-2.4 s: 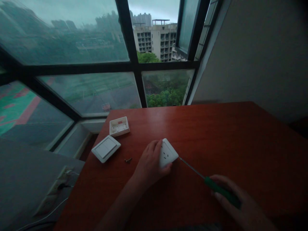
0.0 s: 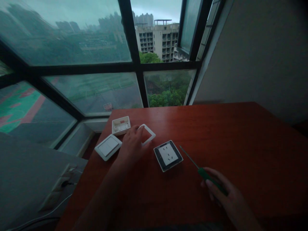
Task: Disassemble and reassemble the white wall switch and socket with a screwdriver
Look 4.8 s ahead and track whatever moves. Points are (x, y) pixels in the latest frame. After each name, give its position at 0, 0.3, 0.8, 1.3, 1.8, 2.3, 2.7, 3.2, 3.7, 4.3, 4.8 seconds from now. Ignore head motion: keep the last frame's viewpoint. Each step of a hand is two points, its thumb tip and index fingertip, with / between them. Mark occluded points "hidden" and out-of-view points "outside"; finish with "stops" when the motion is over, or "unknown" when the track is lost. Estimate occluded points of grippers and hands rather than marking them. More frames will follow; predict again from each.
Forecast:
white square socket cover frame: (145, 135) (143, 134) (142, 134) (142, 134) (149, 137) stops
green-handled screwdriver: (204, 174) (202, 170) (199, 159) (201, 150) (206, 158) (205, 156) (202, 155) (187, 139) (188, 140) (191, 139) (188, 138)
left hand: (149, 140)/(145, 126) (148, 140)/(148, 129) (167, 169)/(164, 144) (161, 154)/(155, 138) (165, 163)/(161, 143) (171, 175)/(164, 145) (169, 171)/(164, 145) (167, 171)/(165, 145) stops
right hand: (207, 178)/(204, 170) (206, 173)/(202, 167) (202, 163)/(199, 158) (207, 156)/(200, 149) (214, 160)/(208, 159) (209, 156)/(206, 160) (206, 155)/(208, 161) (180, 134)/(184, 129) (190, 138)/(187, 132) (197, 138)/(189, 127) (197, 142)/(182, 127)

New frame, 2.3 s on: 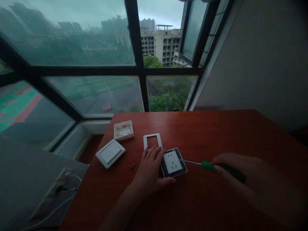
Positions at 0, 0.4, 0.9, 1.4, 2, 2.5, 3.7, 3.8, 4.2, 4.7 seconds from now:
green-handled screwdriver: (211, 166) (207, 165) (193, 148) (193, 149) (197, 148) (195, 147) (191, 145) stops
left hand: (173, 183)/(166, 151) (171, 179)/(167, 151) (169, 179)/(167, 152) (169, 177)/(168, 152) stops
right hand: (215, 166)/(212, 169) (212, 165)/(213, 171) (186, 142)/(190, 137) (196, 146)/(193, 141) (203, 147)/(194, 136) (203, 151)/(188, 135) (193, 140)/(189, 132) (196, 144)/(182, 129) (191, 146)/(183, 135) (189, 137)/(191, 135)

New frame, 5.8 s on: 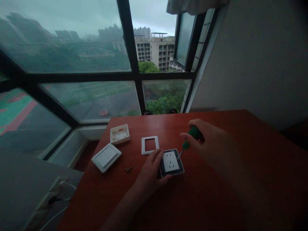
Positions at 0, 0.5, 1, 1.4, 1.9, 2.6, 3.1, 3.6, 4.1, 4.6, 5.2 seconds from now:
white wall socket with back box: (171, 163) (171, 163) (171, 163) (171, 162) (171, 163) (171, 163) (176, 168) (176, 168) (176, 168) (176, 168) (173, 162)
green-handled screwdriver: (188, 143) (187, 142) (188, 142) (190, 144) (190, 144) (195, 145) (215, 157) (212, 160) (216, 161) (211, 162) (211, 156)
left hand: (166, 176)/(165, 152) (167, 176)/(165, 151) (166, 176)/(164, 152) (167, 175)/(164, 152) (166, 176)/(165, 151) (166, 176)/(164, 152) (176, 159)/(175, 161) (173, 160)/(175, 161) (173, 159)/(175, 160) (172, 158)/(174, 158) (174, 165)/(173, 157)
right hand: (184, 135)/(188, 128) (187, 135)/(185, 125) (191, 142)/(186, 122) (193, 143)/(187, 129) (187, 138)/(188, 128) (200, 142)/(193, 134) (224, 152)/(223, 146) (221, 158)/(220, 151) (227, 159)/(227, 152) (221, 161)/(221, 156) (220, 153)/(220, 148)

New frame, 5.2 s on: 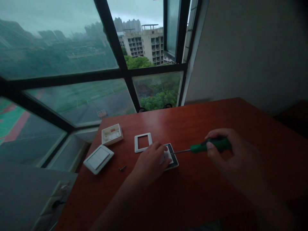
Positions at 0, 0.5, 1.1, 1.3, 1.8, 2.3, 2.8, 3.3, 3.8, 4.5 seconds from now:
green-handled screwdriver: (201, 148) (196, 146) (179, 138) (178, 138) (179, 137) (181, 140) (181, 139) (197, 139) (197, 146) (198, 149)
left hand: (169, 160)/(168, 152) (170, 164)/(169, 151) (170, 165)/(169, 147) (171, 164)/(169, 147) (171, 165)/(169, 147) (171, 165)/(169, 148) (172, 164)/(173, 152) (170, 154)/(169, 156) (170, 152)/(169, 153) (174, 161)/(177, 159)
right hand: (210, 144)/(210, 139) (204, 143)/(204, 139) (180, 139)/(170, 126) (181, 135)/(173, 130) (179, 137)/(172, 127) (178, 134)/(173, 132) (183, 137)/(173, 129) (203, 138)/(192, 128) (202, 147)/(193, 138) (205, 148)/(198, 138)

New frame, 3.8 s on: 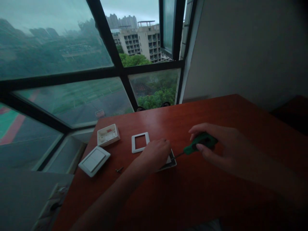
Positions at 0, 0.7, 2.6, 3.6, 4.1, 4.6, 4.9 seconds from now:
white wall socket with back box: (168, 160) (166, 156) (162, 157) stops
green-handled screwdriver: (195, 145) (195, 148) (220, 144) (223, 154) (230, 150) (216, 146) (196, 148)
left hand: (168, 151)/(168, 153) (172, 160)/(175, 158) (176, 162)/(177, 162) (198, 167)/(197, 164) (208, 169)/(205, 168) (146, 180)/(150, 176) (122, 177)/(123, 175)
right hand: (200, 146)/(190, 137) (203, 146)/(195, 136) (231, 139)/(229, 133) (229, 152)/(228, 147) (240, 147)/(239, 144) (224, 141)/(223, 138) (204, 143)/(204, 139)

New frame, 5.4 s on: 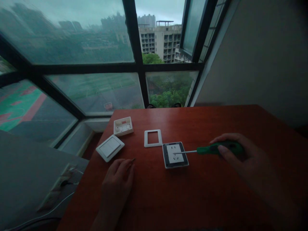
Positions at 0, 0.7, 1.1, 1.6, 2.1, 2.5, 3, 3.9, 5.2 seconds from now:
green-handled screwdriver: (208, 150) (189, 144) (178, 141) (180, 141) (179, 143) (175, 140) (174, 141) (175, 139) (175, 137)
left hand: (134, 165)/(133, 161) (172, 170)/(167, 146) stops
right hand: (218, 146)/(217, 142) (193, 141)/(191, 136) (171, 134)/(186, 134) (177, 131)/(189, 133) (175, 133)/(189, 135) (173, 135)/(171, 128) (173, 134)/(171, 127) (173, 131)/(174, 128) (170, 133)/(175, 129)

